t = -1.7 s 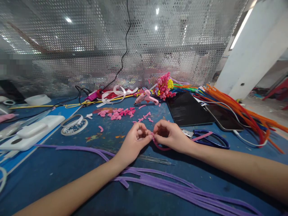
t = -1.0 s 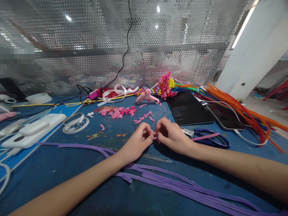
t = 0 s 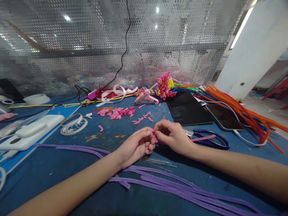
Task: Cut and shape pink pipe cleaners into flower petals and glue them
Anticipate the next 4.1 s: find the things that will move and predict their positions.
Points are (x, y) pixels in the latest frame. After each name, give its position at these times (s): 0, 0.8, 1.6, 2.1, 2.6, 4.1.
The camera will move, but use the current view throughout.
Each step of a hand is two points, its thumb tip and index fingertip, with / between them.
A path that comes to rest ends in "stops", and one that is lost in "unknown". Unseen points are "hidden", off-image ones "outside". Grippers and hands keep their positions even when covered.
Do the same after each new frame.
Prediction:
pink pipe cleaner: (155, 138) (155, 139) (156, 141) (158, 142) (161, 144) (145, 142)
left hand: (153, 132)/(152, 136) (151, 134)/(149, 136) (151, 137)/(147, 139) (154, 135)/(151, 134) (153, 134)/(154, 138) (142, 126)/(140, 125)
right hand: (156, 133)/(155, 134) (154, 133)/(154, 134) (154, 134)/(154, 136) (155, 133)/(155, 136) (155, 133)/(155, 136) (161, 151)/(144, 155)

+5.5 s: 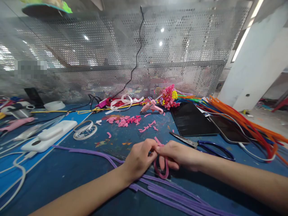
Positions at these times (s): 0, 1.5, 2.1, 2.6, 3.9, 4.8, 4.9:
pink pipe cleaner: (162, 171) (182, 141) (161, 145) (162, 149) (159, 141) (160, 144) (161, 143)
left hand: (157, 150)/(156, 148) (162, 149)/(152, 144) (159, 146)/(159, 145) (163, 150)/(161, 150) (157, 139)/(153, 139) (160, 146)/(159, 145) (160, 146)/(161, 145)
right hand: (156, 146)/(163, 171) (188, 108)/(185, 107) (160, 144)/(159, 150) (163, 151)/(163, 156) (161, 144)/(161, 149) (161, 150)/(160, 152) (161, 148)/(161, 155)

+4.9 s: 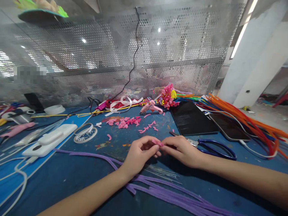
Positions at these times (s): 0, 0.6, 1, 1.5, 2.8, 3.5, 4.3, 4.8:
pink pipe cleaner: (161, 144) (178, 166) (160, 151) (161, 148) (160, 146) (163, 147) (197, 169) (164, 159)
left hand: (160, 147)/(161, 146) (162, 151)/(162, 155) (161, 147)/(160, 148) (162, 148)/(161, 146) (159, 153)/(157, 151) (159, 149)/(159, 162) (158, 152)/(161, 149) (164, 155)/(156, 166)
right hand: (161, 149)/(162, 156) (164, 156)/(167, 163) (163, 153)/(163, 160) (163, 151)/(164, 158) (165, 155)/(162, 158) (162, 151)/(159, 153) (167, 153)/(172, 154) (168, 163)/(176, 169)

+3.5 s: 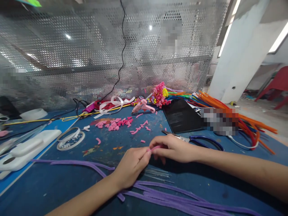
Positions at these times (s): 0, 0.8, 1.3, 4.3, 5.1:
pink pipe cleaner: (154, 149) (187, 168) (153, 162) (134, 108) (165, 136)
blue-handled scissors: (196, 140) (196, 140) (196, 140) hidden (202, 190)
left hand: (150, 151)/(151, 164) (149, 155)/(152, 151) (155, 157)/(147, 170) (119, 141)/(119, 145) (165, 163)/(163, 163)
right hand: (152, 153)/(150, 156) (159, 155)/(163, 155) (158, 166)/(167, 171) unknown

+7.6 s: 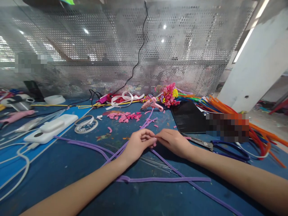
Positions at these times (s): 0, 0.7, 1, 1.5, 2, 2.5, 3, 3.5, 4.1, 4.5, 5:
pink pipe cleaner: (162, 139) (157, 135) (158, 139) (157, 137) (158, 139) (156, 133) (162, 145) (157, 138) (156, 136) (156, 145) (155, 140)
left hand: (157, 139)/(156, 137) (153, 135)/(157, 132) (157, 140)/(162, 134) (157, 138)/(156, 131) (159, 141)/(160, 143) (156, 137)/(155, 137) (156, 137)/(154, 136) (154, 135)/(154, 134) (152, 143)/(152, 146) (156, 142)/(153, 147) (155, 139)/(154, 145)
right hand: (158, 138)/(156, 140) (161, 135)/(158, 137) (161, 135)/(160, 138) (159, 135)/(159, 132) (161, 136)/(161, 138) (159, 137)/(159, 138) (155, 138)/(154, 141) (156, 138)/(158, 140) (155, 139)/(156, 141) (162, 149)/(158, 150) (156, 141)/(159, 145)

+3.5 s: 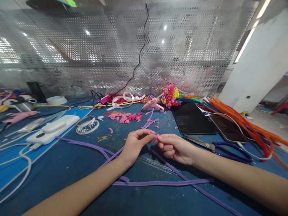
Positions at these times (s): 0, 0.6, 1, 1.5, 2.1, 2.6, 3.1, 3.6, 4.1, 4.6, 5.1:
pink pipe cleaner: (158, 139) (157, 136) (157, 146) (157, 141) (159, 163) (158, 161) (154, 157) (158, 157) (158, 158) (156, 160) (154, 160)
left hand: (155, 136)/(156, 135) (154, 143)/(154, 147) (158, 143)/(154, 148) (157, 140)/(155, 146) (163, 147)/(156, 151) (162, 145)/(157, 147) (157, 138)/(156, 141) (156, 142)/(153, 145) (157, 145)/(154, 146) (158, 140)/(158, 143) (159, 141)/(158, 145)
right hand: (158, 139)/(159, 141) (157, 139)/(158, 142) (164, 150)/(159, 151) (158, 142)/(160, 146) (156, 140)/(158, 143) (157, 140)/(159, 147) (158, 140)/(160, 141) (158, 140)/(159, 141) (159, 144)/(157, 146) (160, 139)/(161, 140) (159, 142)/(160, 143)

